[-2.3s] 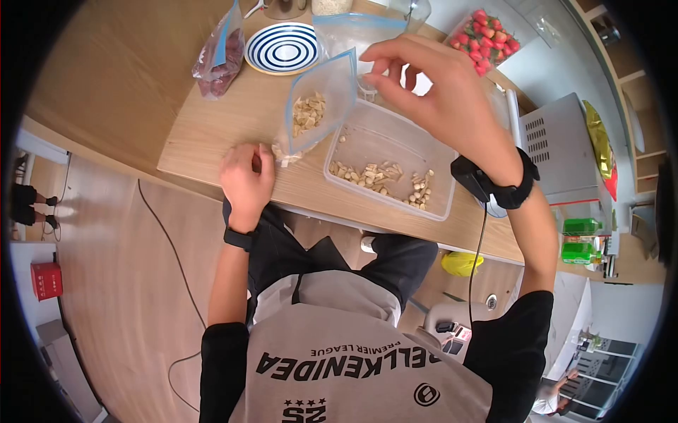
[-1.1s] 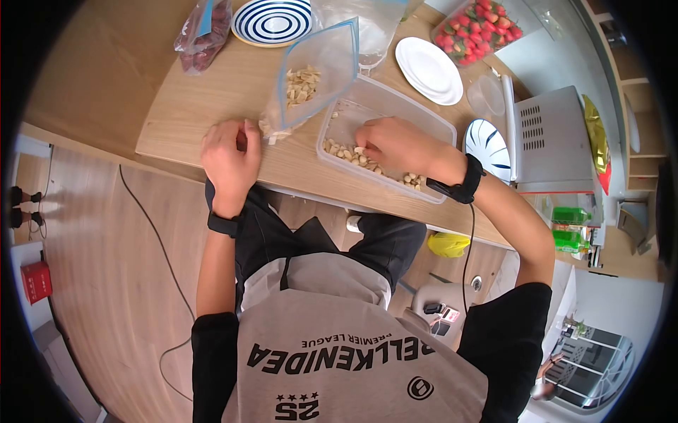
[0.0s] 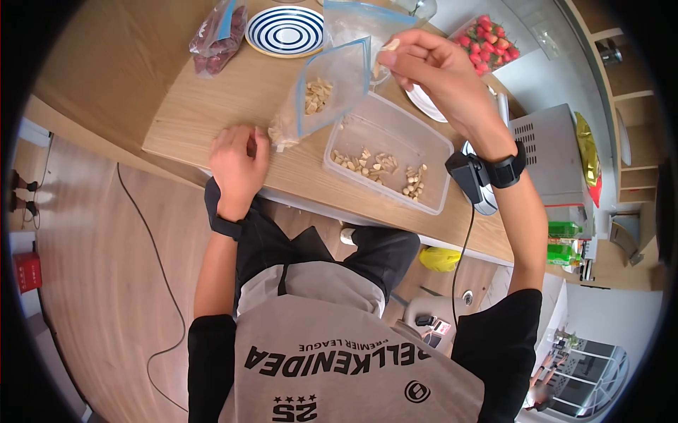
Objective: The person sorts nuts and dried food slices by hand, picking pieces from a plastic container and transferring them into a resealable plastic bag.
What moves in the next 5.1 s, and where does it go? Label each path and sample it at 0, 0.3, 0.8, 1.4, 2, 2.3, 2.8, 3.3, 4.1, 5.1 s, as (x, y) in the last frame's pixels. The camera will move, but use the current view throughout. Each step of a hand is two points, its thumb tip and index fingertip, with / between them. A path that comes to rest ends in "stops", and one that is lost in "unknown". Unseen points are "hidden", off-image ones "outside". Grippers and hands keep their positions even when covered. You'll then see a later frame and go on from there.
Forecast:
pale dried food slice: (390, 45) (370, 45) (359, 52) hidden hidden hidden hidden hidden hidden hidden
pale dried food slices: hidden hidden hidden hidden hidden hidden hidden (366, 148) (368, 62) (357, 58)
right hand: (387, 61)/(381, 54) (367, 58)/(363, 51) (355, 61)/(358, 58) (371, 70)/(368, 54) (372, 165)/(370, 149) (368, 158)/(370, 155) (366, 158)/(364, 154) (373, 151)/(371, 147) (372, 62)/(357, 54) (362, 62)/(357, 73)

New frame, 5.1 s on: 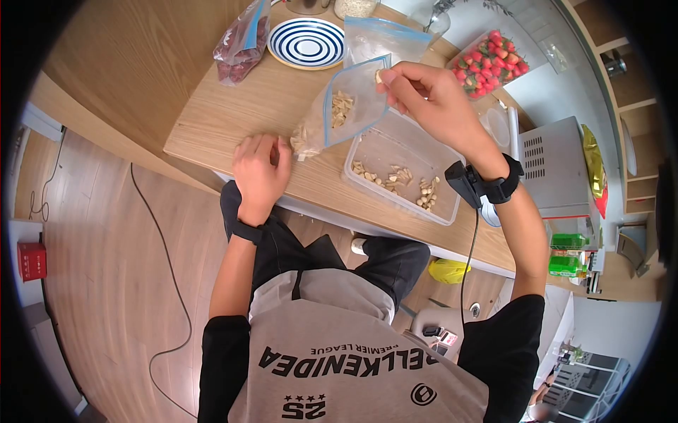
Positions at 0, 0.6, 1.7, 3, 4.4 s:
right hand: (385, 80)/(378, 89) (386, 80)/(379, 86) (396, 180)/(397, 179) (392, 194)/(371, 168) (382, 168)/(381, 165)

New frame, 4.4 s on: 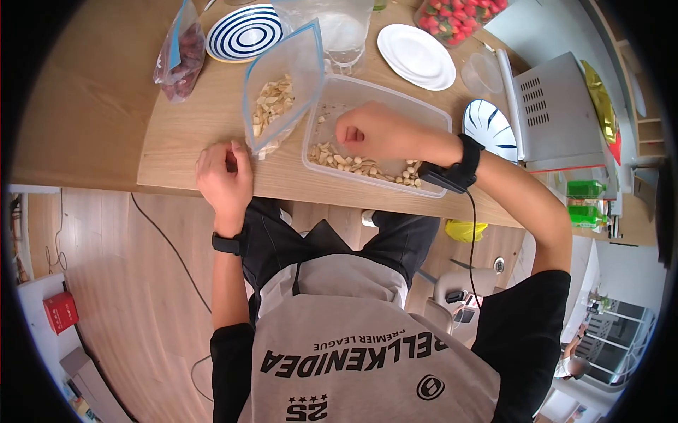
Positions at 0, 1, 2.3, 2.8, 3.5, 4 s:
right hand: (350, 147)/(348, 144) (348, 161)/(355, 151) (321, 60)/(307, 40) (352, 161)/(350, 154) (350, 157)/(349, 152) (323, 53)/(313, 44)

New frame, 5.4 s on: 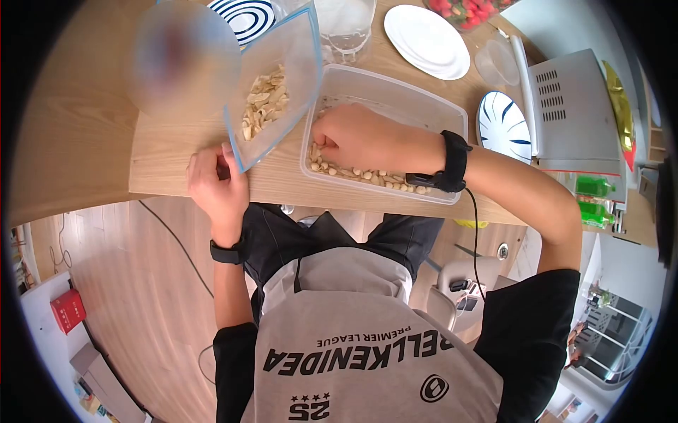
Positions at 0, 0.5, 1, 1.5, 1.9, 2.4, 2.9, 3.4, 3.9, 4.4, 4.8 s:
pale dried food slice: hidden (320, 149) (345, 96) (284, 53) hidden hidden hidden hidden hidden hidden hidden
pale dried food slice: hidden hidden hidden hidden hidden hidden hidden (328, 130) (295, 39) (292, 43) hidden
right hand: (325, 151)/(330, 143) (332, 153)/(339, 145) (359, 112)/(360, 103) (287, 67)/(297, 50) (357, 89)/(352, 77) (326, 151)/(311, 135) (319, 150)/(317, 144) (340, 134)/(336, 126) (309, 45)/(311, 30) (302, 48)/(309, 37) (300, 37)/(304, 21)

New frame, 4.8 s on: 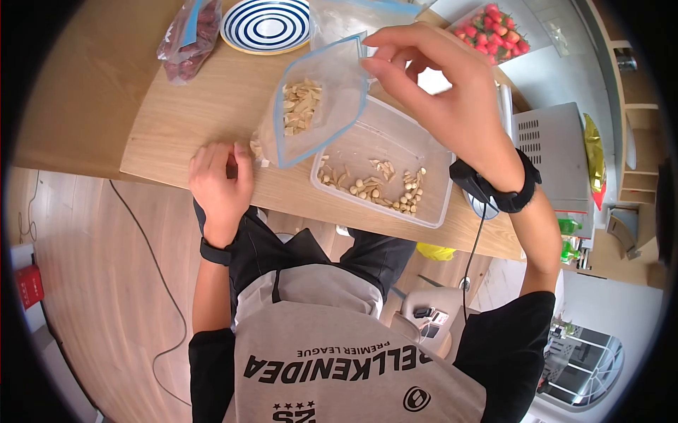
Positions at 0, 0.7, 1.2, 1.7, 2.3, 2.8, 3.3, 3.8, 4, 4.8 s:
right hand: (372, 65)/(376, 53) (337, 177)/(325, 169) (353, 172)/(351, 167) (399, 67)/(394, 48) (360, 193)/(348, 178) (360, 190)/(357, 182) (393, 188)/(390, 177) (416, 186)/(409, 180) (421, 174)/(411, 160) (376, 186)/(364, 175)

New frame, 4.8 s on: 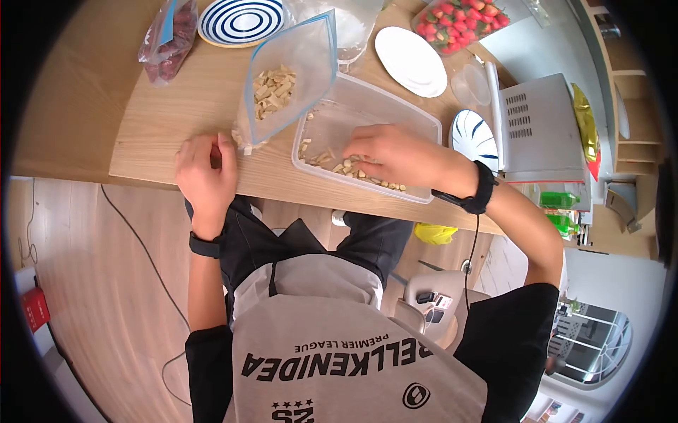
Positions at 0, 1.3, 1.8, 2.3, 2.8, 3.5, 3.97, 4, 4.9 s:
pale dried food slice: hidden (365, 147) (304, 52) hidden hidden hidden hidden hidden hidden
right hand: (360, 164)/(347, 154) (368, 153)/(362, 148) (322, 60)/(312, 47) (388, 120)/(378, 113) (368, 181)/(353, 174) (372, 168)/(368, 163) (373, 29)/(368, 20) (378, 32)/(370, 21) (311, 146)/(313, 139)

